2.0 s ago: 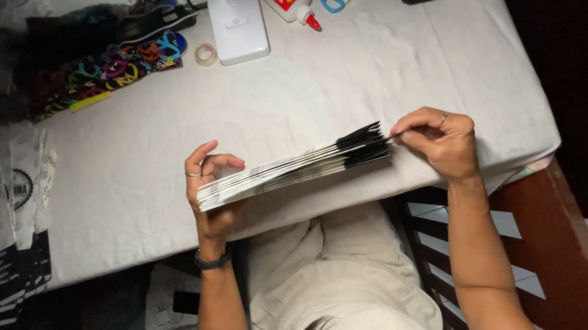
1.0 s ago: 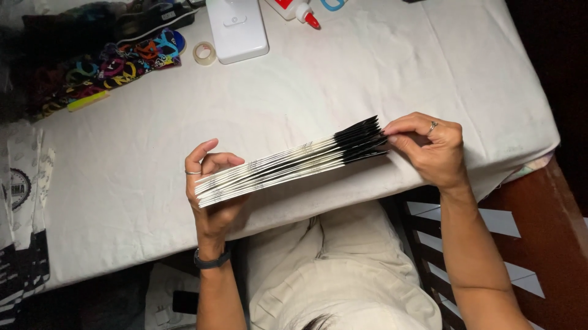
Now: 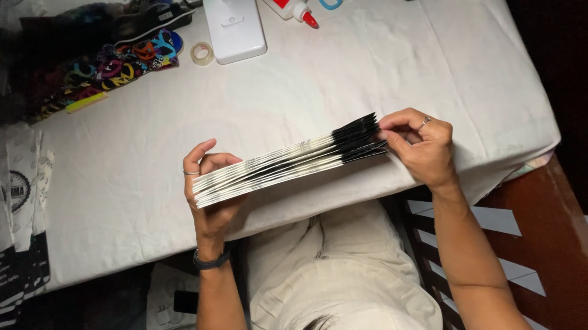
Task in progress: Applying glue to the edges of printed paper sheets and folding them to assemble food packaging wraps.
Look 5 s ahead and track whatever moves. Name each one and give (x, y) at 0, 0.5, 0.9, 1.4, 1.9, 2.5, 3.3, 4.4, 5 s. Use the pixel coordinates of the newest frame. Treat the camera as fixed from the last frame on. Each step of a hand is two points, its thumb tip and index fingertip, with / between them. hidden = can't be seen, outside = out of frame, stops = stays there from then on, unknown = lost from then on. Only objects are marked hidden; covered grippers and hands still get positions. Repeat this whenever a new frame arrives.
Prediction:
right hand: (381, 130)/(383, 126) (382, 143)/(387, 141) (376, 145)/(383, 135) (376, 145)/(375, 147) (369, 140)/(368, 147) (363, 149)/(365, 150) (377, 172)/(380, 160) (376, 135)/(385, 136) (376, 141)/(382, 145)

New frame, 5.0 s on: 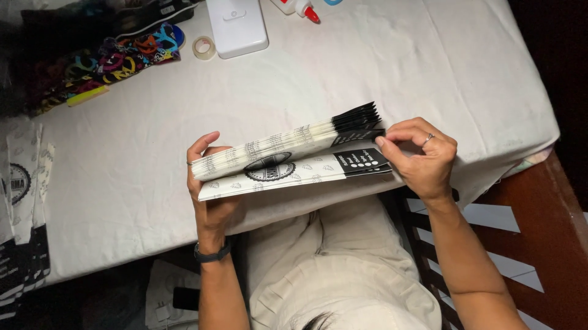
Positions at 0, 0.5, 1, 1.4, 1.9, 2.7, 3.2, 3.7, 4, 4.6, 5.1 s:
right hand: (377, 135)/(383, 139) (382, 131)/(389, 133) (382, 137)/(383, 129) (384, 140)/(388, 134) (386, 142)/(399, 122) (387, 150)/(378, 133) (399, 137)/(387, 125) (384, 130)/(379, 129) (381, 134)/(377, 128) stops

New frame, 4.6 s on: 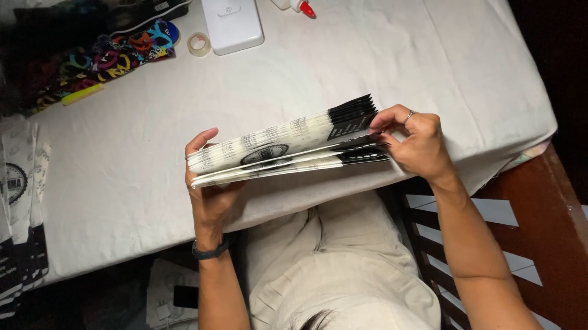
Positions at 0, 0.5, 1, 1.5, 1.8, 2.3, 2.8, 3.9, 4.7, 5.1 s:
right hand: (373, 134)/(373, 125) (377, 131)/(371, 123) (375, 126)/(372, 120) (392, 118)/(383, 116) (379, 129)/(374, 123) (379, 127)/(373, 122) (377, 131)/(375, 127) (369, 137)/(377, 123) stops

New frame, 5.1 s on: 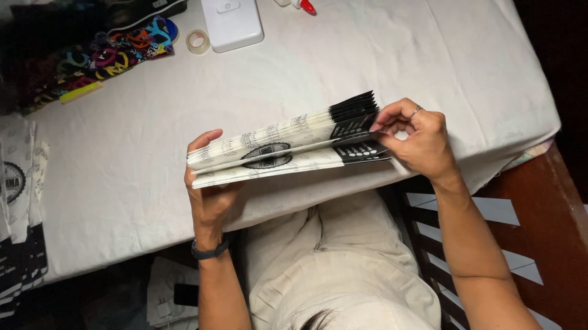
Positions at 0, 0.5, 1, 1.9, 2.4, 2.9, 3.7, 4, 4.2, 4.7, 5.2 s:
stack of black-and-white printed paper wraps: (287, 144) (286, 142) (286, 142) (290, 149) (294, 175) (364, 305) outside (353, 322) (349, 314) (331, 295) (324, 306)
left hand: (251, 172)/(217, 133) (251, 171)/(216, 132) (253, 171)/(218, 133) (249, 171)/(207, 136) (255, 186)/(216, 155) outside/(374, 263) (364, 280)/(363, 278) (367, 284)/(352, 281) (362, 277)/(342, 278) (339, 261)/(336, 243) (329, 268)/(317, 267)
right hand: (371, 132)/(377, 120) (392, 132)/(390, 129) (396, 156)/(393, 106) (363, 154)/(390, 80) (373, 158)/(381, 139) (384, 273)/(381, 237) (370, 284)/(370, 292) (365, 285)/(370, 280) (372, 274)/(378, 272) (351, 260)/(351, 255) (349, 263)/(350, 261)

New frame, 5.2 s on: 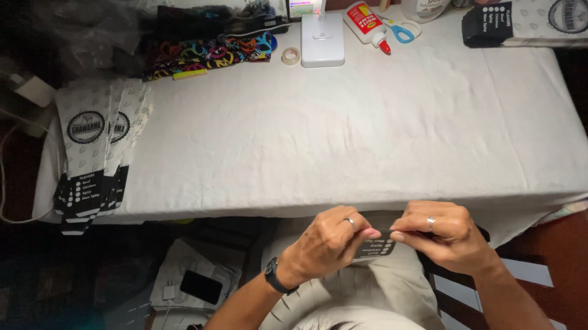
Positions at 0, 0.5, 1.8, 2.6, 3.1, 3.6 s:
stack of black-and-white printed paper wraps: (375, 248) (391, 203) (441, 127) (541, 6) (534, 8) (534, 8)
left hand: (376, 232)/(364, 232) (325, 187)/(323, 175) (365, 148)/(364, 139) (481, 12)/outside (434, 57)/(451, 41) (113, 138)/(71, 138)
right hand: (392, 235)/(393, 235) (426, 212)/(411, 194) (494, 144)/(502, 138) outside (476, 84)/(488, 62) (476, 79)/(485, 61)

